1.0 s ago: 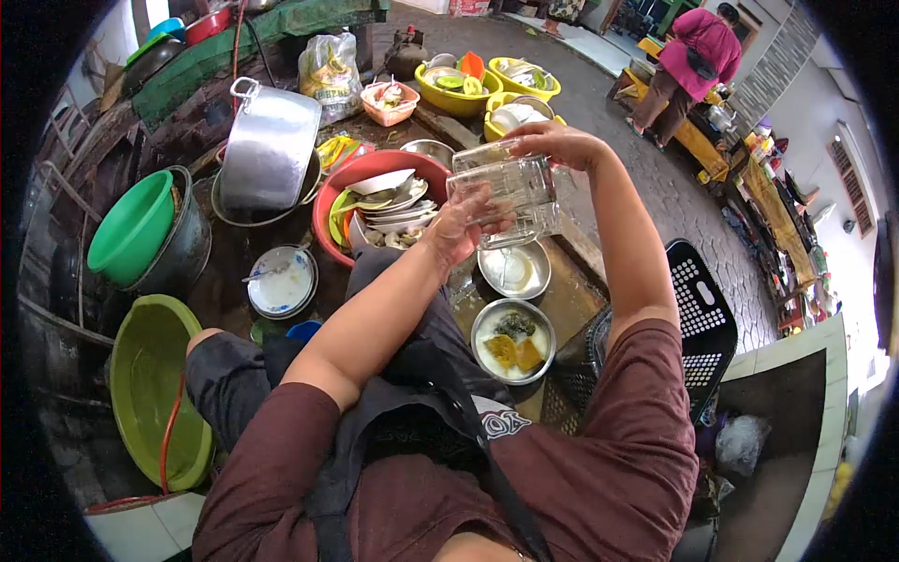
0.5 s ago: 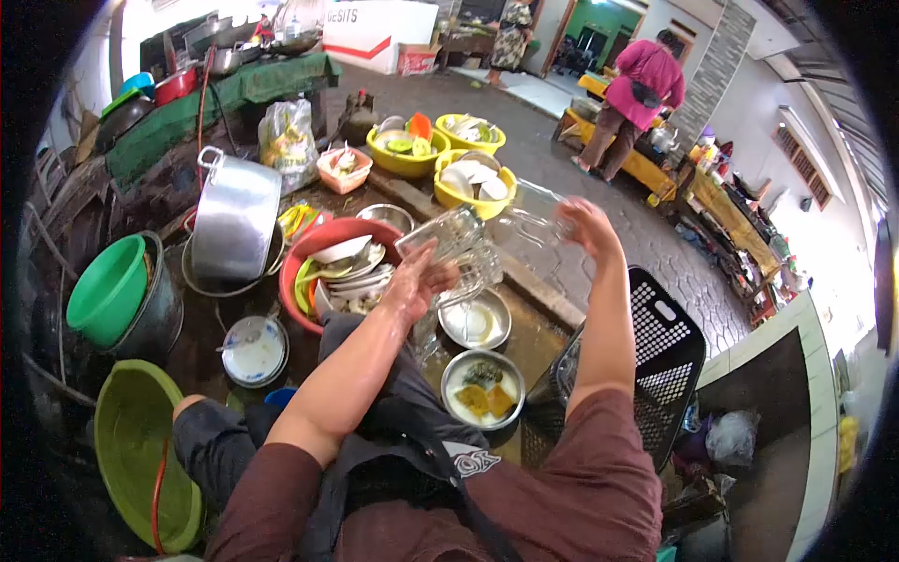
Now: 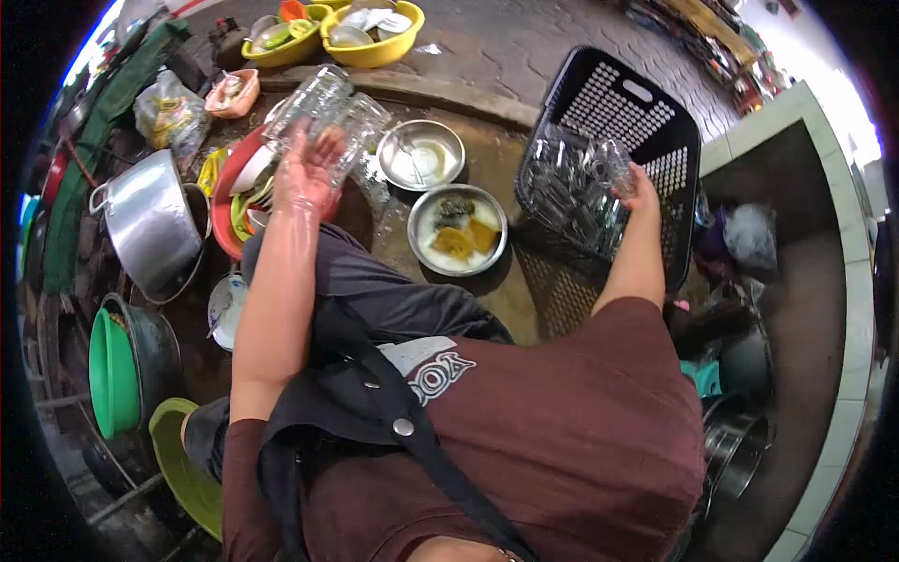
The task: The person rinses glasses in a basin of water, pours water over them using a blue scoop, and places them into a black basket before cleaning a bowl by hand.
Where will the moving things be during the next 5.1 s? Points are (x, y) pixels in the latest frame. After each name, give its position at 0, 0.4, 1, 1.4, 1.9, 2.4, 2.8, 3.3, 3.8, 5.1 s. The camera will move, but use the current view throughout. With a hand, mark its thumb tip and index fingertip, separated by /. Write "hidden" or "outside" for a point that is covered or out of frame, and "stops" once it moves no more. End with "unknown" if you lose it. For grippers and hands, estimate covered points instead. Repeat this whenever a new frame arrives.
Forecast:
clear glass mug: (612, 164) (603, 164) (586, 182) (593, 155) hidden hidden hidden hidden hidden hidden
clear glass mug: (357, 131) (362, 136) (357, 138) (369, 143) (410, 134) (507, 87) (636, 176) (612, 196) (603, 201) hidden
clear glass mug: (309, 108) (321, 108) (319, 111) (330, 113) (358, 98) (365, 104) (352, 116) (359, 115) (365, 120) (579, 85)
left hand: (301, 133)/(313, 123) (310, 133)/(320, 123) (310, 137)/(317, 127) (314, 133)/(324, 125) (346, 120)/(363, 110) (341, 120)/(356, 110) (332, 133)/(345, 127) (341, 132)/(353, 124) (344, 136)/(356, 128) (329, 134)/(343, 139)
right hand: (633, 161)/(625, 168) (589, 186)/(606, 188) (566, 209)/(586, 187) (572, 160)/(581, 155) (436, 120)/(421, 89) (543, 75)/(543, 62) (656, 182)/(649, 181) (629, 211)/(620, 213) (609, 209)/(605, 215) (605, 107)/(611, 96)

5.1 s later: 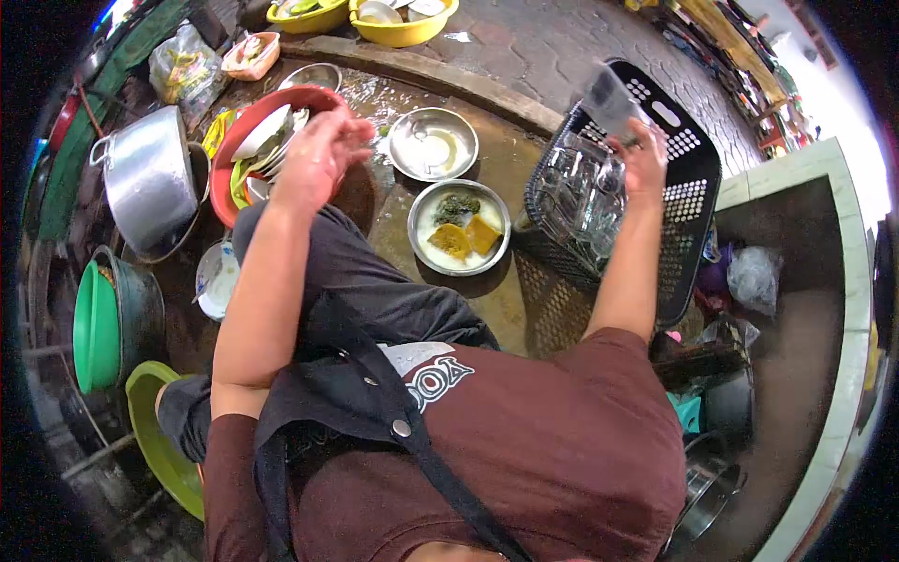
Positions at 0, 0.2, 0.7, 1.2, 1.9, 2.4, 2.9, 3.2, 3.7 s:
clear glass mug: (611, 101) (604, 155) (594, 179) (592, 174) hidden hidden hidden hidden hidden
yellow sponge: (449, 240) (449, 240) (449, 240) (449, 240) (449, 240) (452, 242) (444, 232) (464, 232) (464, 227)
left hand: (336, 115)/(351, 123) (197, 137)/(215, 143) (70, 391)/(78, 371) (107, 455)/(110, 438) (80, 444)/(80, 427) (104, 450)/(104, 436) (114, 459)/(115, 446) (115, 457)/(117, 445) (110, 434)/(113, 423)
right hand: (635, 129)/(643, 118) (624, 144)/(640, 151) (577, 173)/(592, 152) (571, 181)/(574, 167) (522, 131)/(523, 122) (437, 253)/(436, 235) (443, 227)/(445, 214) (465, 239)/(468, 220) (467, 235)/(465, 216)

